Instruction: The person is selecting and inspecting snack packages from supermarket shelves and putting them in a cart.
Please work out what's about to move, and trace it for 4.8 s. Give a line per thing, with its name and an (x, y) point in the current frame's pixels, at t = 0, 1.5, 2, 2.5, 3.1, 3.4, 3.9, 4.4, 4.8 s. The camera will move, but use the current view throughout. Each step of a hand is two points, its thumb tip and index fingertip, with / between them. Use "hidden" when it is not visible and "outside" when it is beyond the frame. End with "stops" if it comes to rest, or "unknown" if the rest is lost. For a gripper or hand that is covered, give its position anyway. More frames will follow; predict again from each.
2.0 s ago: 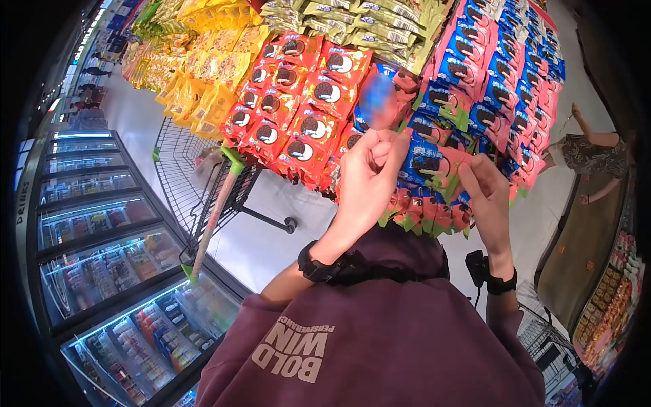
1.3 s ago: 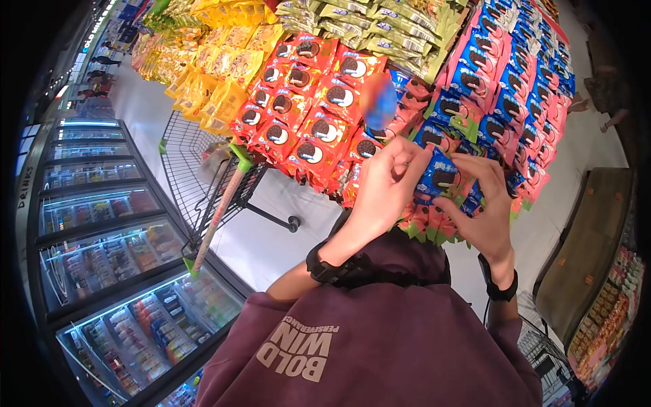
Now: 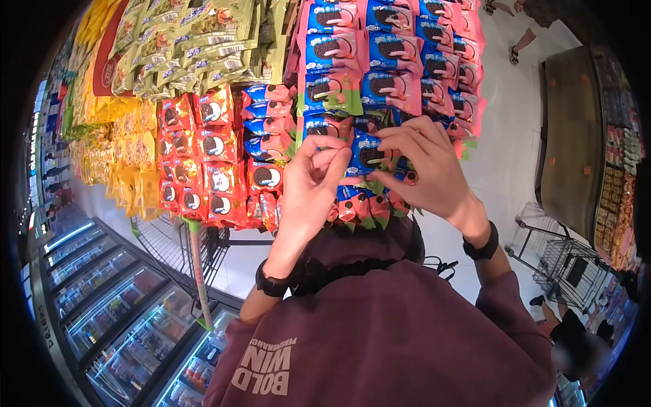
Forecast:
blue and pink Oreo packet: (372, 156) (212, 218) hidden hidden hidden hidden hidden hidden hidden
clear plastic bag of snacks: (178, 226) (178, 226) (178, 226) (184, 221) (186, 222) (190, 219) (197, 215) (193, 216) (185, 217)
left hand: (345, 153)/(343, 145) (215, 242)/(207, 227) (123, 257)/(133, 253) (194, 217)/(195, 219) (210, 209)/(206, 205) (211, 209)/(207, 206) (202, 212)/(199, 209) (195, 211)/(192, 206) (190, 220)/(187, 216)
right hand: (381, 177)/(384, 146) (302, 164)/(290, 158) (152, 255)/(141, 251) (178, 253)/(175, 247) (182, 249)/(177, 244) (177, 246)/(172, 239) (178, 246)/(171, 243) (176, 242)/(172, 241) (172, 242)/(169, 240)

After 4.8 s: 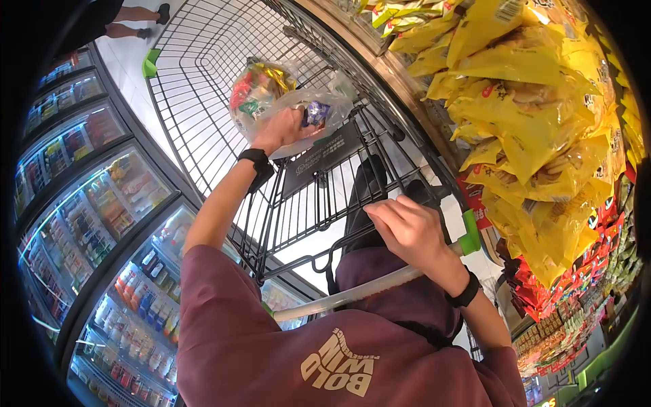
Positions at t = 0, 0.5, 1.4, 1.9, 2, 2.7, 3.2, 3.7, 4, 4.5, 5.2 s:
purple sachima snack packet: (314, 114) (270, 141) (488, 317) (515, 365) (516, 363) (474, 364) (459, 263) (462, 293) (492, 288) hidden hidden
wire shopping cart with green corners: (290, 127) (290, 127) (280, 175) (290, 167) (294, 172) (88, 276) (88, 276) (88, 276) (88, 276) (167, 95) (143, 53)
left hand: (313, 128)/(300, 113) (266, 128)/(277, 129) (433, 319)/(434, 290) (402, 277)/(407, 256) (403, 286)/(410, 263) (433, 387)/(475, 319) (470, 293)/(465, 240) (418, 313)/(423, 170) (390, 238)/(393, 162) (303, 195)/(316, 157) (253, 113)/(264, 84)
right hand: (378, 215)/(376, 210) (377, 218)/(377, 214) (473, 337)/(503, 313) (515, 353)/(529, 373) (510, 353)/(533, 369) (485, 370)/(520, 349) (450, 329)/(486, 266) (439, 343)/(541, 284) (460, 318)/(556, 297) unknown

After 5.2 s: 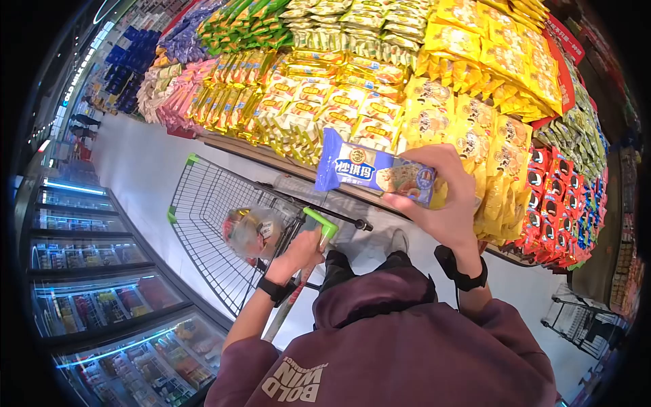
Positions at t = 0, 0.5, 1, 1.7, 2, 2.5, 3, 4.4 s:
purple sachima snack packet: (375, 171) (227, 166) (194, 143) (155, 116) (148, 113) (138, 114) (133, 116) (150, 89)
wire shopping cart with green corners: (242, 232) (190, 226) (172, 203) (152, 168) (146, 160) (138, 155) (132, 152) (123, 116)
left hand: (320, 255)/(320, 237) (267, 234)/(266, 217) (228, 211)/(228, 192) (196, 182)/(197, 168) (187, 179)/(189, 165) (173, 179)/(177, 162) (163, 173)/(163, 168) (144, 97)/(148, 83)
right hand: (391, 196)/(408, 159) (240, 184)/(241, 157) (203, 159)/(203, 133) (162, 124)/(157, 105) (153, 122)/(149, 105) (139, 123)/(137, 108) (135, 126)/(133, 112) (149, 101)/(160, 79)

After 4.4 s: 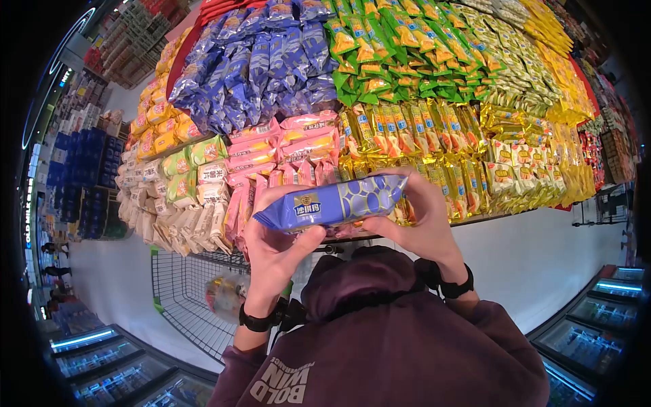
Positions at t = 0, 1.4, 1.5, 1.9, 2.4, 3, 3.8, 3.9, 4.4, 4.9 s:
purple sachima snack packet: (332, 202) (370, 171) (374, 161) (373, 159) (368, 168) (371, 166) (373, 189) (373, 184) (356, 177) (373, 171)
left hand: (321, 229)/(297, 188) (302, 159)/(309, 164) (309, 162)/(313, 162) (317, 173)/(304, 153) (305, 187)/(292, 169) (315, 180)/(304, 156) (355, 208)/(343, 178) (356, 208)/(337, 172) (352, 186)/(323, 156) (371, 189)/(334, 143)
right hand: (362, 232)/(375, 172) (429, 146)/(430, 127) (436, 142)/(436, 122) (428, 146)/(428, 128) (424, 155)/(426, 134) (428, 152)/(430, 135) (397, 199)/(399, 159) (396, 199)/(399, 152) (391, 193)/(396, 150) (402, 183)/(400, 147)

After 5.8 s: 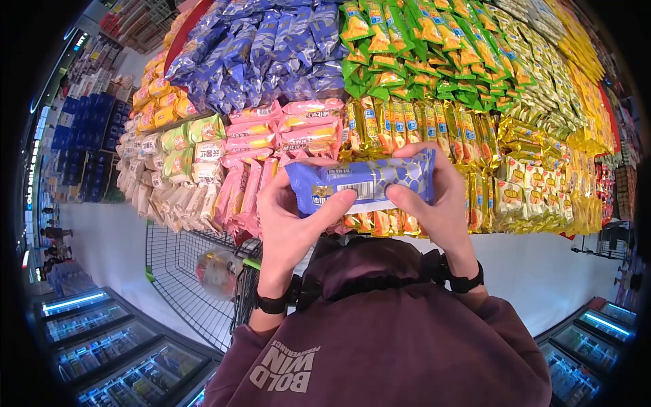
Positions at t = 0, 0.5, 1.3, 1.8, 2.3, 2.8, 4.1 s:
purple sachima snack packet: (361, 183) (362, 203) (366, 194) (376, 187) (376, 201) (360, 196) (365, 204)
left hand: (352, 196)/(332, 164) (344, 216)/(343, 191) (343, 213)/(344, 169) (339, 209)/(366, 178) (354, 212)/(369, 173) (363, 215)/(332, 154) (343, 216)/(337, 182)
right hand: (386, 192)/(399, 155) (385, 212)/(395, 186) (399, 204)/(394, 171) (400, 203)/(392, 180) (397, 215)/(396, 185) (390, 215)/(387, 186) (386, 220)/(395, 169)

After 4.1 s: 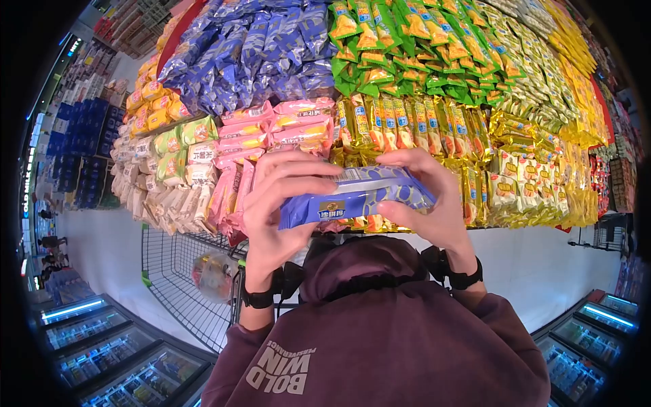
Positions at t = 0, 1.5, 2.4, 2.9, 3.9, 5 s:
purple sachima snack packet: (356, 197) (365, 197) (212, 113) (214, 114) (207, 45) (202, 46)
left hand: (334, 210)/(327, 176) (349, 238)/(347, 194) (209, 146)/(198, 112) (217, 144)/(204, 114) (187, 62)/(190, 50) (189, 61)/(183, 44)
right hand: (377, 213)/(385, 162) (367, 184)/(384, 127) (240, 83)/(201, 83) (219, 138)/(224, 98) (209, 33)/(215, 32) (201, 58)/(208, 37)

